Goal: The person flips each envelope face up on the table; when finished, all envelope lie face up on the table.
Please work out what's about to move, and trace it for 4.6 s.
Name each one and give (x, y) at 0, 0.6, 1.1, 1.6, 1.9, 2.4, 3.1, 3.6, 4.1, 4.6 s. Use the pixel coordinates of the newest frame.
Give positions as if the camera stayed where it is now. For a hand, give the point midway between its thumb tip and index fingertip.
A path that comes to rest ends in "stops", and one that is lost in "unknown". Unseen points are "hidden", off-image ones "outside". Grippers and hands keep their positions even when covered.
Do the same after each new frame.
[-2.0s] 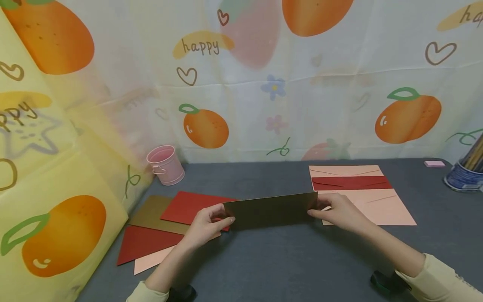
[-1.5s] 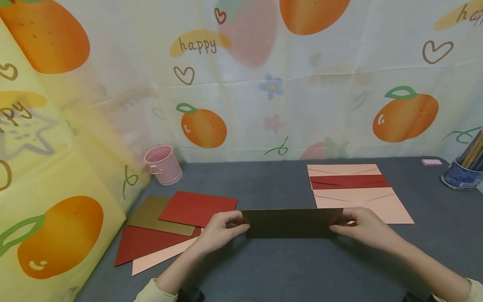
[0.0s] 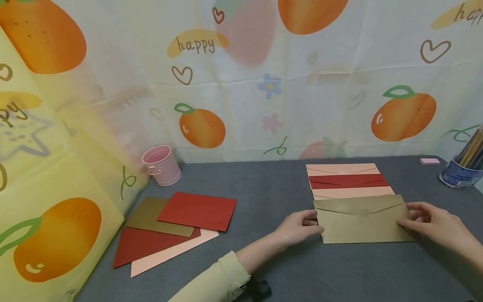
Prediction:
bright red envelope: (198, 211) (198, 211) (198, 211) (198, 211) (198, 211) (198, 211) (197, 212) (214, 221) (226, 225) (228, 227)
left hand: (316, 220) (325, 229) (328, 237) (320, 233) (294, 224) (242, 215) (210, 221) (224, 228) (224, 231) (225, 232)
right hand: (398, 212) (399, 212) (396, 213) (376, 211) (352, 213) (304, 221) (254, 228) (241, 229) (245, 229) (247, 231)

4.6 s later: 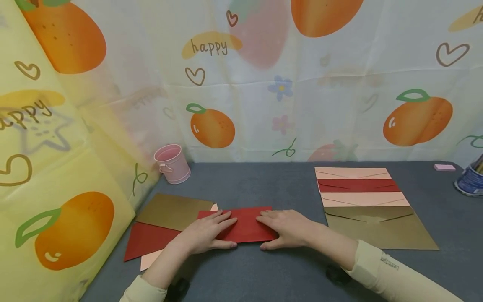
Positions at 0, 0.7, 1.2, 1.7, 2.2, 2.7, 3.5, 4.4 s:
bright red envelope: (235, 226) (243, 219) (248, 213) (248, 213) (247, 210) (248, 209) (257, 186) (265, 177)
left hand: (233, 231) (226, 224) (223, 214) (219, 211) (213, 213) (216, 217) (222, 191) (230, 183)
right hand: (255, 231) (265, 220) (272, 213) (274, 210) (273, 210) (275, 213) (285, 193) (291, 181)

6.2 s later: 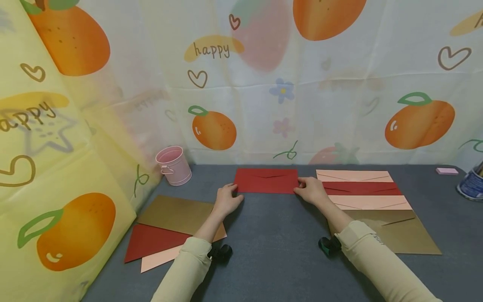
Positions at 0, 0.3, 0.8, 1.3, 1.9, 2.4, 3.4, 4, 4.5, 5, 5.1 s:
gold envelope: (177, 215) (177, 215) (177, 215) (177, 215) (177, 215) (176, 215) (226, 224) (243, 218) (244, 209) (247, 206) (247, 205)
left hand: (235, 189) (235, 189) (237, 193) (235, 197) (217, 205) (201, 219) (233, 233) (231, 223) (220, 210) (213, 207) (212, 208)
right hand: (291, 183) (292, 183) (291, 185) (283, 187) (260, 197) (242, 212) (244, 228) (253, 222) (267, 206) (275, 202) (276, 202)

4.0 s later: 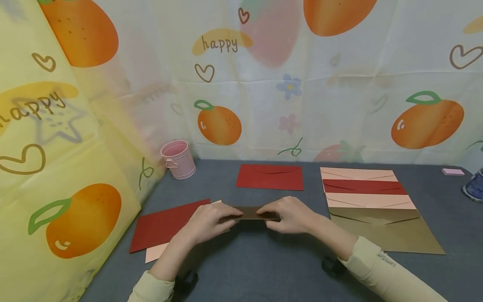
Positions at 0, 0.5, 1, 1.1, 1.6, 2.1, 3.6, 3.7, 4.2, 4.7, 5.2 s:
gold envelope: (249, 213) (249, 204) (253, 201) (253, 201) (254, 199) (254, 198) (269, 186) stops
left hand: (235, 218) (224, 205) (218, 202) (217, 203) (216, 206) (215, 206) (231, 189) stops
right hand: (257, 217) (271, 202) (280, 198) (280, 199) (282, 202) (283, 203) (297, 188) stops

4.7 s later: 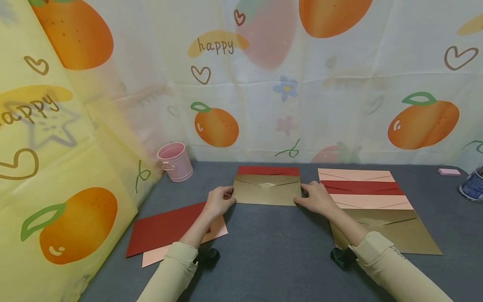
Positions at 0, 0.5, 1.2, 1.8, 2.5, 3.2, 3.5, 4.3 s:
dark red envelope: (169, 228) (169, 228) (169, 228) (169, 228) (185, 230) (219, 238) (226, 239) (245, 226)
left hand: (230, 193) (231, 193) (232, 193) (209, 207) (211, 231) (239, 243) (234, 247) (227, 229)
right hand: (294, 191) (293, 191) (292, 191) (273, 198) (250, 221) (244, 240) (251, 241) (267, 227)

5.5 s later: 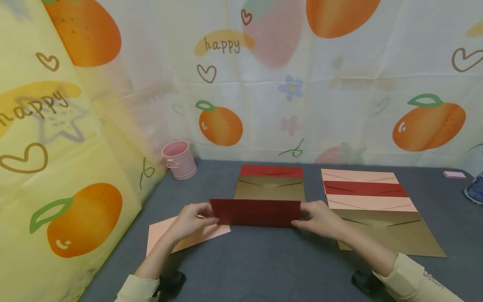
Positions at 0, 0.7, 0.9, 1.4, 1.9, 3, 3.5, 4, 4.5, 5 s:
dark red envelope: (255, 213) (262, 205) (263, 204) (267, 202) stops
pale pink envelope: (186, 237) (186, 237) (186, 237) (186, 237) (186, 237) (186, 237) (186, 232) (187, 243) (190, 252) (188, 256)
left hand: (214, 219) (220, 209) (221, 206) (226, 204) (229, 206) (234, 212) (221, 220) (219, 243) (225, 259) (227, 263)
right hand: (287, 220) (294, 212) (295, 208) (298, 204) (299, 205) (297, 204) (294, 204) (278, 219) (258, 241) (254, 228)

